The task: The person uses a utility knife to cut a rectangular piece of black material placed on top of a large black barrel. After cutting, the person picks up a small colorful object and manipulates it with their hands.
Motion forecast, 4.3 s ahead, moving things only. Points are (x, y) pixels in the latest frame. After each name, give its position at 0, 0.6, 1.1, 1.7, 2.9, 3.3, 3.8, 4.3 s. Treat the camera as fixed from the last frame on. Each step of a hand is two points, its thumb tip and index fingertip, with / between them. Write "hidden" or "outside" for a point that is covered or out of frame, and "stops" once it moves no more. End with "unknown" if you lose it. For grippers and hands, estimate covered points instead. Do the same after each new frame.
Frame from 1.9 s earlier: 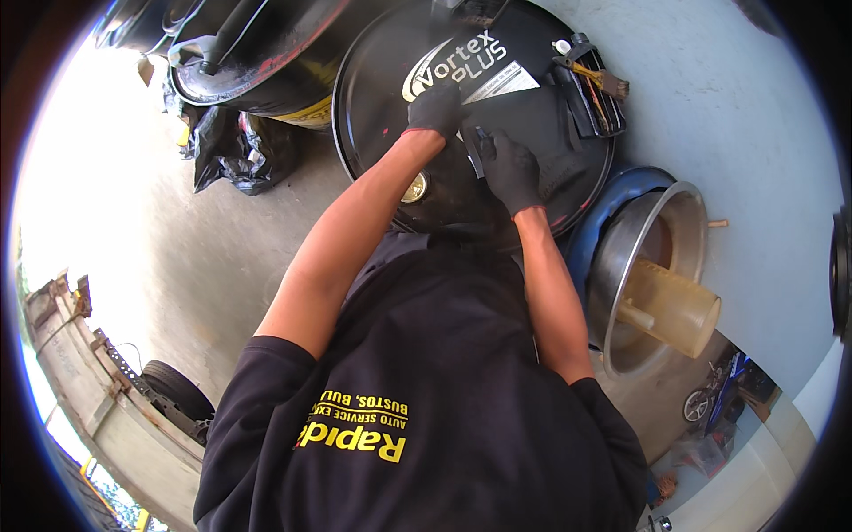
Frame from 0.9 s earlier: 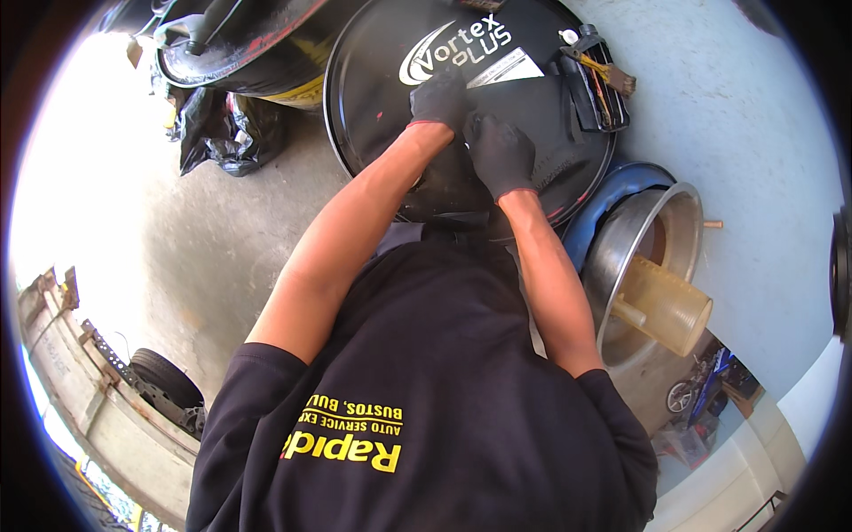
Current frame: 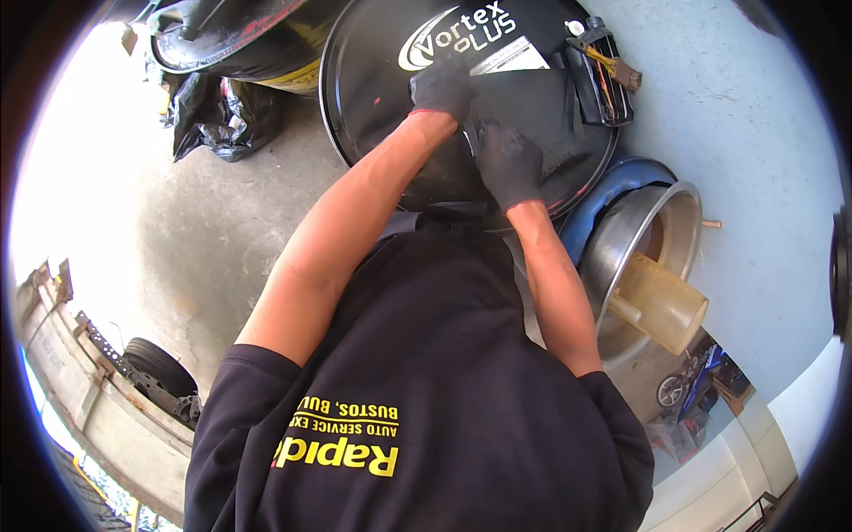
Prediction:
yellow and black utility knife: (481, 130) (491, 158) (504, 139) (490, 115) (489, 113) (488, 113) (488, 116) (493, 132)
right hand: (486, 139)/(490, 138) (500, 165)/(502, 167) (506, 143)/(514, 144) (490, 114)/(495, 118) (490, 115)/(496, 121) (490, 116)/(494, 120) (492, 123)/(496, 124) (499, 140)/(501, 141)

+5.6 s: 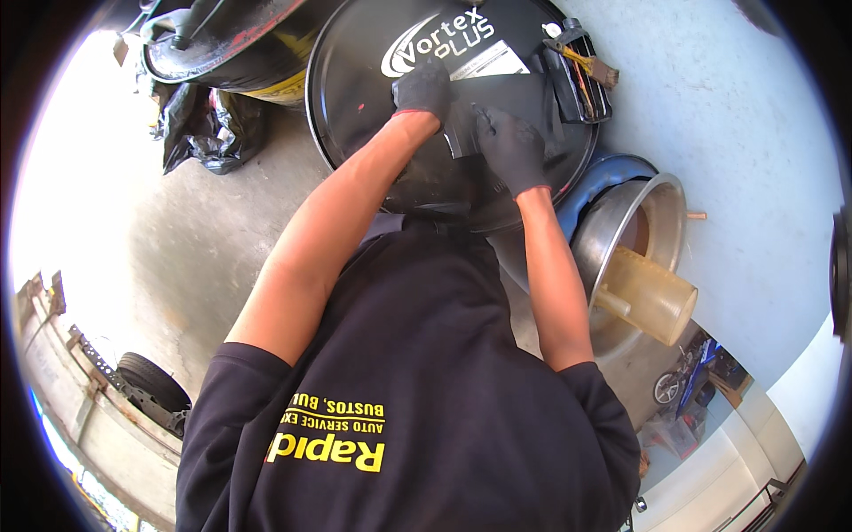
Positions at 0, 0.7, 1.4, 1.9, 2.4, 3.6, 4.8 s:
black plastic sheet: (503, 100) (505, 101) (505, 100) (502, 119) (502, 122) (499, 124) (700, 172)
yellow and black utility knife: (482, 116) (478, 118) (474, 120) (476, 138) (472, 141) (484, 173) (617, 265)
left hand: (456, 93)/(433, 71) (456, 95)/(433, 71) (456, 94)/(434, 74) (457, 95)/(441, 74) (476, 107)/(452, 73) (466, 99)/(449, 82) (624, 150)/(612, 154)
right hand: (485, 117)/(489, 119) (477, 116)/(482, 119) (477, 121)/(483, 123) (479, 142)/(483, 142) (478, 149)/(480, 150) (490, 176)/(491, 180) (662, 222)/(658, 214)

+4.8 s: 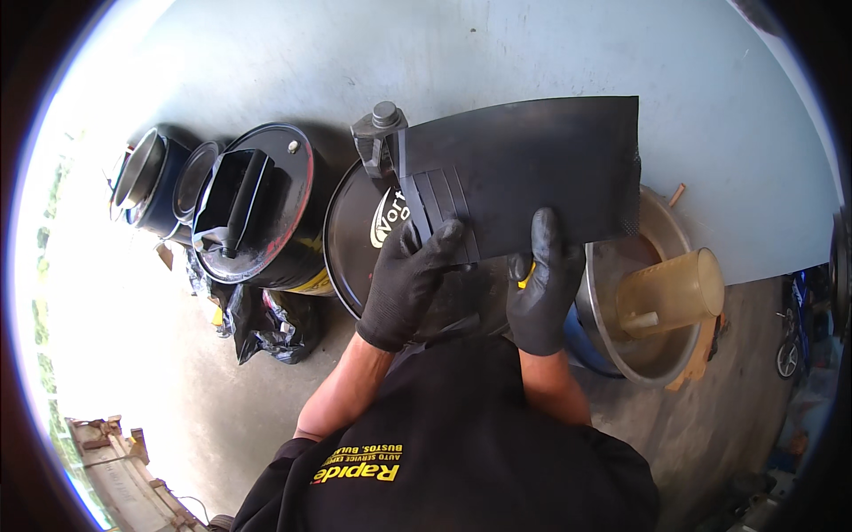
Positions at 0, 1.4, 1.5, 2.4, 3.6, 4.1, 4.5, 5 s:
black plastic sheet: (526, 173) (492, 184) (503, 185) (493, 184) (465, 244) (472, 246) (463, 223) (479, 216)
yellow and black utility knife: (526, 277) (508, 279) (504, 279) (504, 280) (453, 269) (454, 272) (474, 301) (461, 242)
left hand: (452, 211)/(468, 217) (459, 241)/(471, 239) (460, 237)/(473, 235) (457, 238)/(469, 244) (428, 250)/(427, 246) (433, 254)/(429, 251) (409, 225)/(409, 223) (429, 216)/(428, 212)
right hand: (530, 226)/(532, 224) (509, 215)/(496, 226) (508, 219)/(497, 225) (491, 222)/(487, 225) (449, 269)/(452, 259) (454, 278)/(458, 275) (476, 299)/(480, 300) (464, 249)/(466, 238)

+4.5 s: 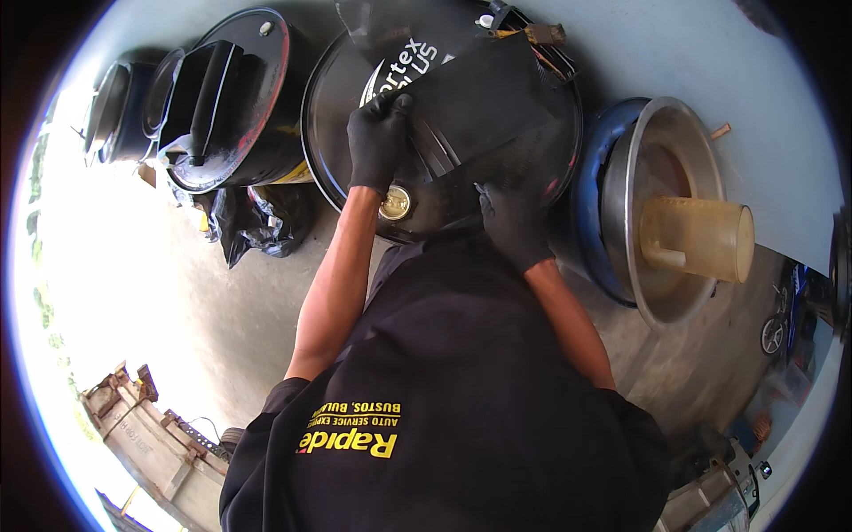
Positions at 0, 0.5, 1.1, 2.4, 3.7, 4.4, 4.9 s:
black plastic sheet: (477, 104) (505, 99) (512, 94) (477, 32) (473, 38) (405, 62) (467, 168)
yellow and black utility knife: (483, 197) (479, 130) (476, 140) (551, 167) (508, 185) (506, 141) (550, 115)
left hand: (407, 103)/(407, 100) (435, 93)/(433, 88) (432, 96)/(430, 85) (426, 104)/(449, 97) (453, 104)/(477, 105) (435, 116)/(446, 105) (433, 168)/(436, 146)
right hand: (486, 195)/(490, 196) (482, 140)/(486, 125) (485, 153)/(488, 133) (530, 135)/(540, 91) (497, 137)/(488, 111) (504, 148)/(493, 152) (532, 122)/(538, 108)

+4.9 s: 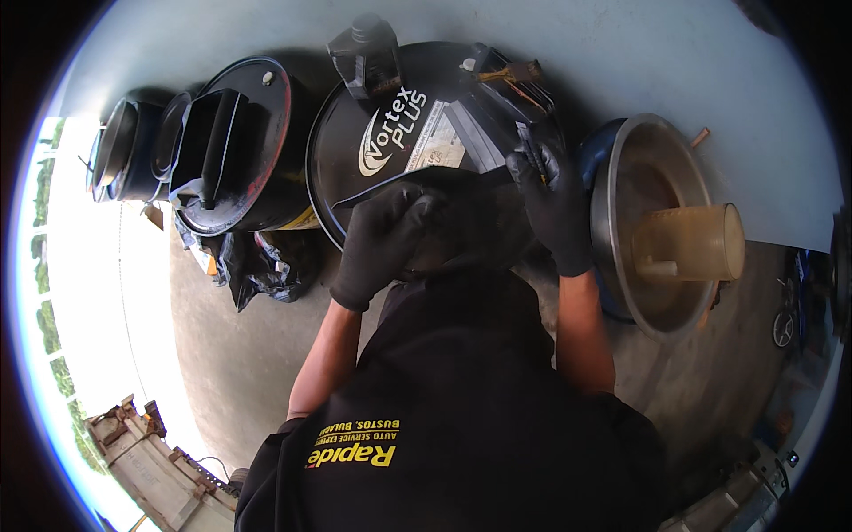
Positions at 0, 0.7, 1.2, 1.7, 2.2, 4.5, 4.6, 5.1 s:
black plastic sheet: (459, 206) (455, 217) (460, 230) (462, 237) (449, 242) (459, 243) stops
yellow and black utility knife: (531, 150) (496, 167) (493, 182) (499, 202) (491, 211) (486, 231) stops
left hand: (429, 208)/(431, 189) (452, 199)/(462, 171) (458, 208)/(455, 193) (463, 208)/(453, 198) (450, 207)/(444, 199) (463, 208)/(464, 201) (464, 210)/(465, 203) (461, 204)/(457, 200)
right hand: (515, 159)/(520, 145) (478, 174)/(483, 163) (504, 188)/(500, 174) (508, 227)/(501, 203) (492, 229)/(499, 208) (483, 237)/(486, 212) stops

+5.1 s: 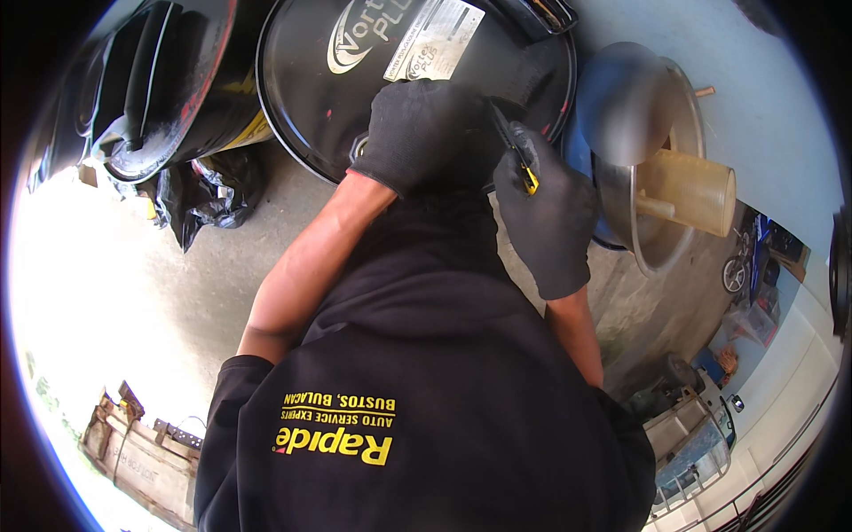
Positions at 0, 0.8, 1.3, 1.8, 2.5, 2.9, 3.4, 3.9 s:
black plastic sheet: (473, 162) (470, 162) (470, 161) (469, 160) (464, 161) (464, 157) (449, 138) (523, 117)
yellow and black utility knife: (515, 150) (510, 150) (506, 150) (506, 150) (497, 148) (497, 142) (554, 142) (570, 162)
left hand: (472, 112)/(465, 107) (472, 114)/(463, 108) (471, 116)/(463, 109) (470, 115)/(461, 105) (466, 115)/(459, 106) (454, 107)/(449, 99) (446, 92)/(432, 87) (368, 73)/(382, 74)
right hand: (511, 156)/(517, 130) (508, 158)/(511, 136) (504, 155)/(508, 133) (503, 155)/(506, 134) (500, 155)/(501, 139) (498, 152)/(500, 133) (547, 142)/(545, 119) (577, 132)/(575, 119)

